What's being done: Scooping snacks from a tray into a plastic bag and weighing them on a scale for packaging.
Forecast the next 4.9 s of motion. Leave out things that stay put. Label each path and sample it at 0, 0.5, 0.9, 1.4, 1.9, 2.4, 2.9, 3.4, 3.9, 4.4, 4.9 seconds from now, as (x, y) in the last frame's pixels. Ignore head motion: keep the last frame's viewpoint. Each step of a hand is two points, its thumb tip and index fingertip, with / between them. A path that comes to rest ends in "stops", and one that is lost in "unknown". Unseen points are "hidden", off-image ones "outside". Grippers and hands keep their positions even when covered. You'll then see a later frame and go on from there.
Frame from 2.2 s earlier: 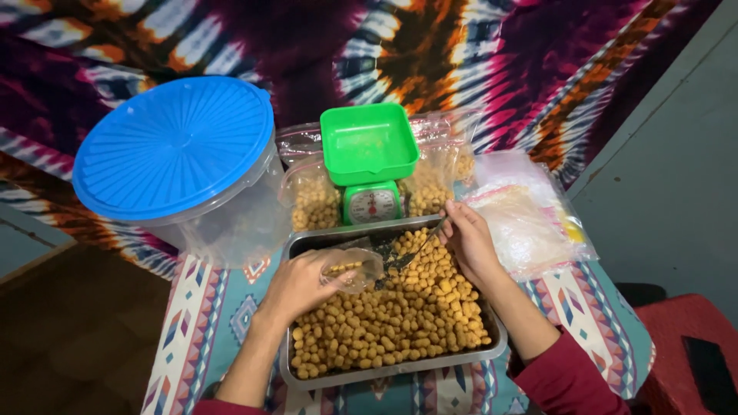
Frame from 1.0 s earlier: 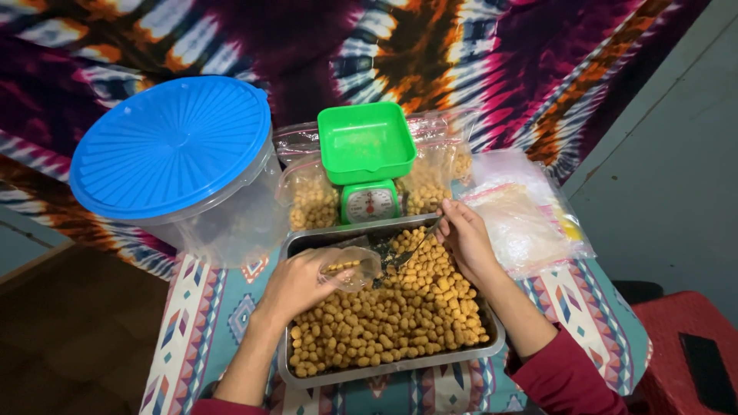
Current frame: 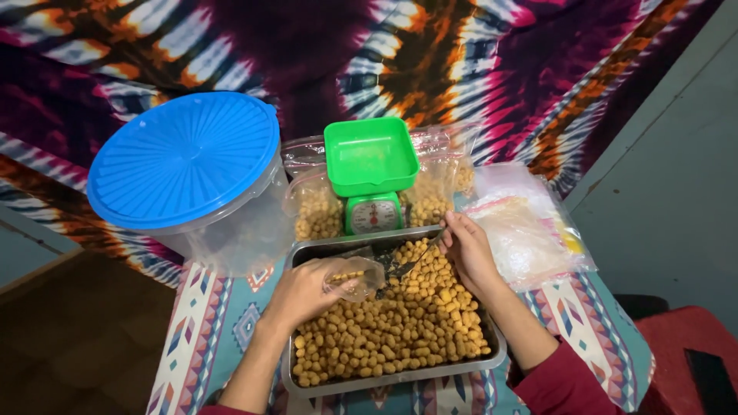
metal spoon: (417, 261) (418, 260) (414, 258) (410, 260) (401, 267) (417, 277) (421, 268) (410, 263) (411, 275) (417, 271) (420, 266)
small clear plastic bag: (355, 278) (354, 277) (355, 277) (356, 279) (359, 281) (366, 275) stops
left hand: (360, 284)/(350, 269) (360, 285)/(351, 267) (360, 284)/(348, 268) (356, 283)/(345, 268) (356, 286)/(346, 268) (369, 279)/(361, 260) (365, 281)/(364, 263) (361, 283)/(355, 265) stops
right hand: (450, 213)/(441, 224) (449, 211)/(439, 224) (451, 211)/(437, 222) (450, 213)/(433, 222) (428, 229)/(418, 248) (449, 218)/(436, 231) (463, 208)/(447, 226) (434, 227)/(427, 243) (448, 220)/(435, 233) (469, 217)/(450, 232) (451, 223)/(433, 236)

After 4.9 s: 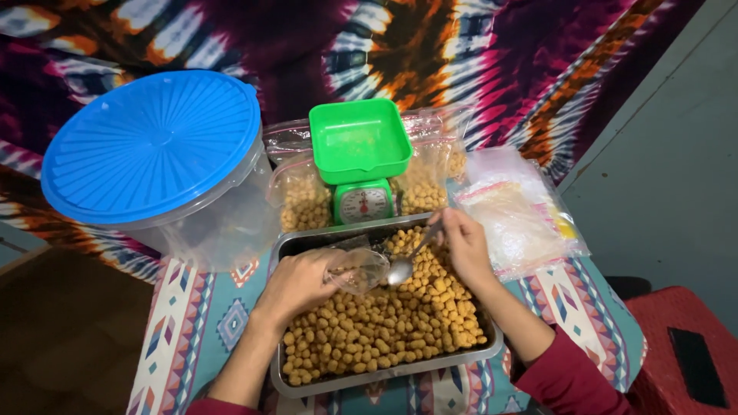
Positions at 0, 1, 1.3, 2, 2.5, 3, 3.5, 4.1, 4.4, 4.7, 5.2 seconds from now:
metal spoon: (413, 256) (399, 265) (400, 268) (406, 267) (409, 261) (394, 265) (406, 272) (411, 256) (411, 259) (412, 255) (420, 278)
right hand: (445, 210)/(426, 224) (417, 227)/(407, 243) (432, 212)/(420, 232) (447, 208)/(431, 225) (460, 205)/(441, 221) (418, 228)/(409, 252) (441, 211)/(425, 229) (458, 203)/(440, 218) (458, 202)/(440, 217) (456, 204)/(439, 219) (455, 208)/(438, 226)

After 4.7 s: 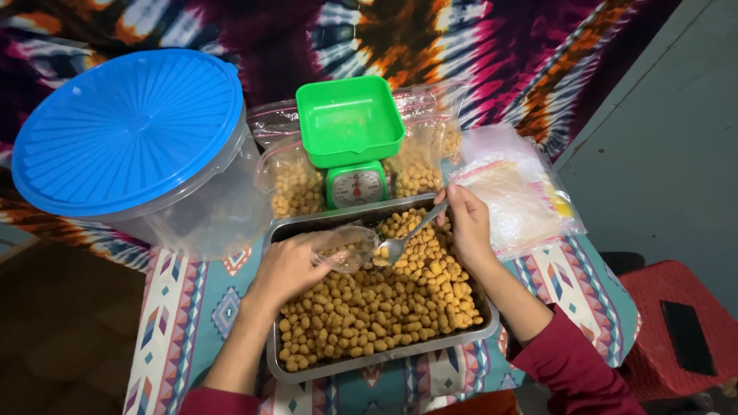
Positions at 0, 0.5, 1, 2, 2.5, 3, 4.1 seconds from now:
metal spoon: (407, 237) (415, 260) (403, 246) (419, 249) (423, 249) (415, 231) (399, 233)
right hand: (452, 184)/(434, 199) (450, 188)/(433, 207) (455, 188)/(437, 206) (458, 182)/(445, 201) (457, 179)/(439, 196) (472, 174)/(445, 189) (427, 197)/(413, 209)

